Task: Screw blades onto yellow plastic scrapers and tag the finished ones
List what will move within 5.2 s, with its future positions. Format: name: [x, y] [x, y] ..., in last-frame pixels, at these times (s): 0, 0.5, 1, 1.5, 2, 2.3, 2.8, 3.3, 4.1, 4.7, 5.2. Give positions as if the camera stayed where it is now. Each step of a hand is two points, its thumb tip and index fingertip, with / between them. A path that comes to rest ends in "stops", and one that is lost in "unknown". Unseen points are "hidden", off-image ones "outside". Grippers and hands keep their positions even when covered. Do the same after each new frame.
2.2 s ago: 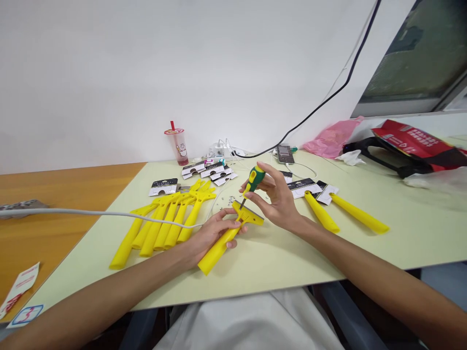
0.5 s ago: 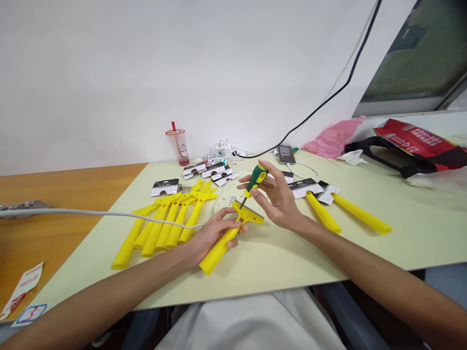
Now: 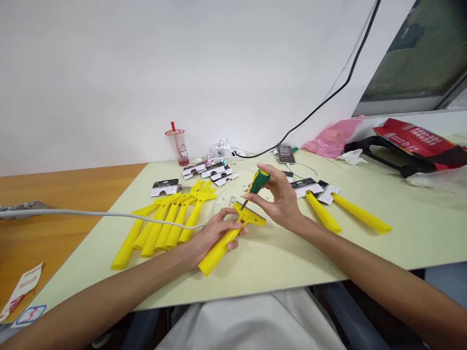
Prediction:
yellow plastic scraper: [228, 236] [228, 236] [228, 235] [225, 232] [208, 213] [210, 214] [213, 218] [221, 226] stops
green and yellow screwdriver: [255, 188] [253, 185] [255, 185] [269, 170] [251, 186] [248, 189] [257, 181] [261, 176] [260, 177] stops
left hand: [246, 223]/[237, 213] [246, 223]/[236, 212] [245, 222]/[235, 210] [240, 217]/[230, 205] [216, 197]/[205, 190] [219, 199]/[208, 191] [221, 202]/[213, 194] [231, 211]/[224, 202] stops
right hand: [246, 198]/[257, 166] [253, 195]/[256, 161] [253, 197]/[262, 164] [266, 177]/[284, 150] [247, 191]/[254, 166] [243, 195]/[249, 170] [253, 187]/[266, 159] [255, 183]/[270, 156] [255, 182]/[270, 156] [252, 184]/[266, 157] [251, 187]/[265, 158]

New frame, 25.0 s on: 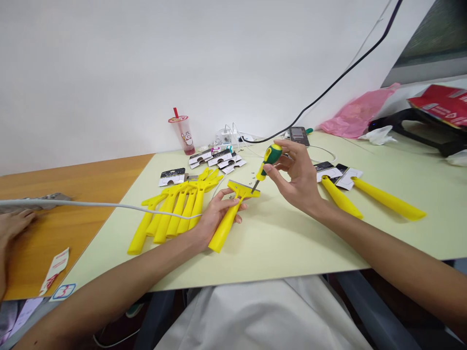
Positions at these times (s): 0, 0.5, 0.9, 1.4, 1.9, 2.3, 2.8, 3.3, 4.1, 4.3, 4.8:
yellow plastic scraper: [231, 213] [231, 213] [230, 213] [231, 214] [231, 215] [231, 212] [224, 197] [226, 197] [228, 205] [226, 201] [216, 183]
green and yellow screwdriver: [266, 165] [266, 164] [268, 165] [268, 166] [273, 165] [287, 157] [286, 152] [274, 195] [270, 201] stops
black and white card tag: hidden hidden hidden hidden hidden hidden hidden [291, 159] [285, 157] [287, 160] [279, 148]
left hand: [243, 200]/[235, 190] [243, 200]/[235, 190] [243, 201]/[235, 190] [243, 201]/[235, 191] [247, 202]/[235, 192] [245, 197]/[235, 186] [235, 182]/[223, 174] [234, 182]/[224, 175] [237, 186]/[230, 182] [234, 184]/[227, 178] [225, 171]/[218, 170]
right hand: [265, 171]/[273, 144] [262, 177]/[271, 143] [263, 174]/[269, 139] [262, 177]/[270, 143] [262, 177]/[271, 145] [269, 177]/[291, 140] [271, 156]/[277, 132] [261, 188]/[258, 184] [277, 159]/[281, 150] [286, 163]/[289, 150] [283, 152]/[282, 133]

